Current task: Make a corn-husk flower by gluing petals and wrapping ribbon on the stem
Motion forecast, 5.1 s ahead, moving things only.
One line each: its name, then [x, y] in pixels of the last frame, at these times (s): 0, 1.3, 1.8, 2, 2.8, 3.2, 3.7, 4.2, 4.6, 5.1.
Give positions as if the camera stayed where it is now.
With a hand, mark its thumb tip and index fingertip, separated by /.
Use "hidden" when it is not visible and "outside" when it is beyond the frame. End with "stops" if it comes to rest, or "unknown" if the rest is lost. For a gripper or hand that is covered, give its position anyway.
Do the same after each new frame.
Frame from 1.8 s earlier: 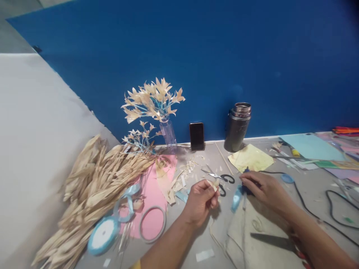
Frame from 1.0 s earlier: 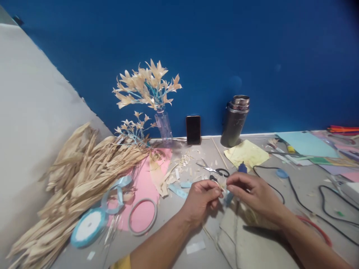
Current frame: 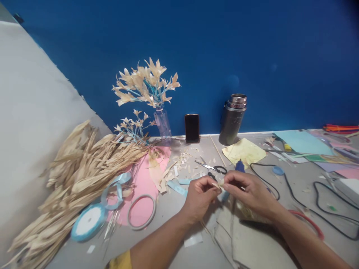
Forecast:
small corn-husk flower: [220, 185] [208, 238] [199, 221] [197, 216] [196, 201] [194, 195] [201, 193] [201, 200] [200, 202] [197, 199]
left hand: [223, 189]/[218, 191] [209, 243]/[211, 253] [195, 220]/[199, 232] [192, 220]/[196, 229] [180, 209]/[184, 199] [190, 200]/[191, 200] [190, 203]/[195, 196] [202, 206]/[200, 203] [200, 205]/[198, 210] [196, 200]/[194, 204]
right hand: [224, 183]/[227, 190] [210, 217]/[207, 223] [205, 215]/[204, 219] [202, 210]/[205, 221] [199, 200]/[202, 209] [197, 192]/[200, 201] [204, 189]/[206, 199] [206, 196]/[206, 207] [204, 199]/[205, 211] [219, 157]/[217, 160]

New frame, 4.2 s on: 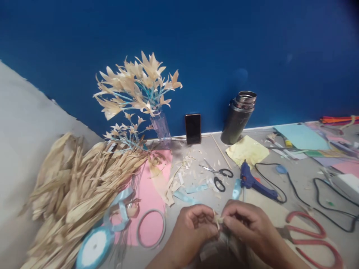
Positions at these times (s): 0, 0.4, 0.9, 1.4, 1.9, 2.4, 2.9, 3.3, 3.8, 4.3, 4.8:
small corn-husk flower: [219, 220] [217, 222] [213, 218] [207, 208] [204, 204] [209, 192] [214, 196] [219, 196] [220, 197] [219, 204] [215, 198]
left hand: [223, 231]/[217, 223] [219, 228]/[216, 231] [212, 219]/[210, 223] [208, 211]/[204, 216] [205, 208]/[201, 213] [215, 201]/[208, 202] [220, 202]/[213, 205] [223, 204]/[217, 206] [225, 203]/[217, 204] [223, 205]/[218, 205] [223, 204]/[214, 203]
right hand: [224, 217]/[225, 227] [222, 219]/[223, 230] [226, 162]/[224, 164] [224, 160]/[222, 163] [220, 159]/[223, 160] [234, 200]/[227, 198] [233, 198]/[229, 198] [227, 196]/[231, 205] [225, 199]/[228, 209] [229, 204]/[231, 211] [227, 211]/[232, 219]

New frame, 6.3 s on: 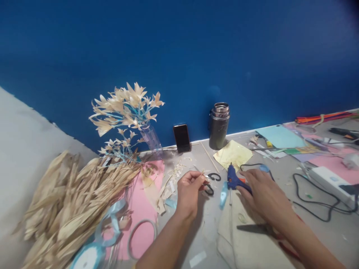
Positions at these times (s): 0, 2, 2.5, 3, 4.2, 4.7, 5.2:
small corn-husk flower: [205, 177] [218, 154] [218, 154] [218, 153] [216, 152] [235, 165] [237, 166]
blue hot glue gun: [237, 182] hidden hidden [241, 175] [236, 177] [232, 169] [232, 169]
left hand: [206, 176]/[202, 178] [221, 155]/[214, 157] [220, 156]/[213, 157] [220, 156]/[213, 157] [220, 154]/[213, 156] [234, 164]/[230, 165] [238, 166]/[231, 167]

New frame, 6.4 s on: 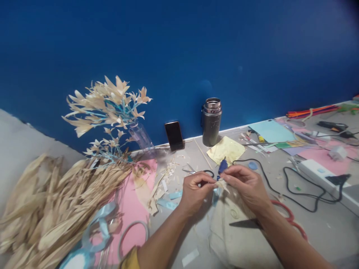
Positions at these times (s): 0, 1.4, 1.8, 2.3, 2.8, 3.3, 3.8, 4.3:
left hand: [216, 185]/[217, 185] [216, 184]/[214, 181] [215, 184]/[214, 182] [216, 184]/[214, 183] [214, 183]/[213, 182] [214, 183]/[214, 178] [217, 183]/[217, 180] [218, 182]/[215, 184]
right hand: [224, 176]/[225, 175] [224, 181]/[222, 183] [223, 181]/[220, 183] [222, 181]/[219, 183] [225, 180]/[219, 176] [221, 180]/[224, 189] stops

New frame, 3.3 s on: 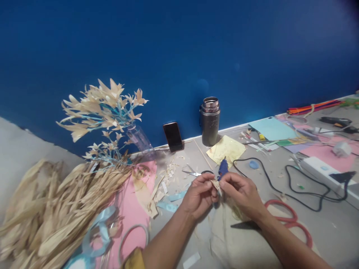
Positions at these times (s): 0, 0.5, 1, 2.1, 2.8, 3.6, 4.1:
small corn-husk flower: [217, 185] [219, 184] [218, 182] [207, 181] [214, 183] [212, 186] [212, 187]
left hand: [213, 184]/[214, 179] [216, 184]/[217, 181] [217, 183]/[215, 185] [212, 187]/[206, 188] [215, 185]/[212, 184] [216, 192]/[211, 186] [215, 188]/[212, 186]
right hand: [221, 181]/[224, 191] [220, 178]/[227, 190] [222, 178]/[226, 191] [218, 185]/[216, 190] [218, 184]/[217, 186] [215, 189]/[218, 193] [213, 188]/[215, 194]

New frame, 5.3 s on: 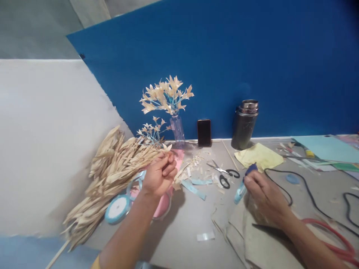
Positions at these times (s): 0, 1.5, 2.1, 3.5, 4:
small corn-husk flower: [167, 149] [209, 197] [209, 193] [206, 192] hidden
thin white tape roll: [162, 205] [162, 205] [160, 204] [163, 197] [182, 208]
left hand: [175, 155]/[171, 157] [204, 193]/[206, 191] [150, 181]/[147, 199] [155, 208]/[157, 211] [176, 218]/[181, 203]
right hand: [245, 177]/[252, 190] [211, 193]/[215, 204] [213, 191]/[214, 199] [213, 193]/[211, 190] [198, 222]/[193, 230]

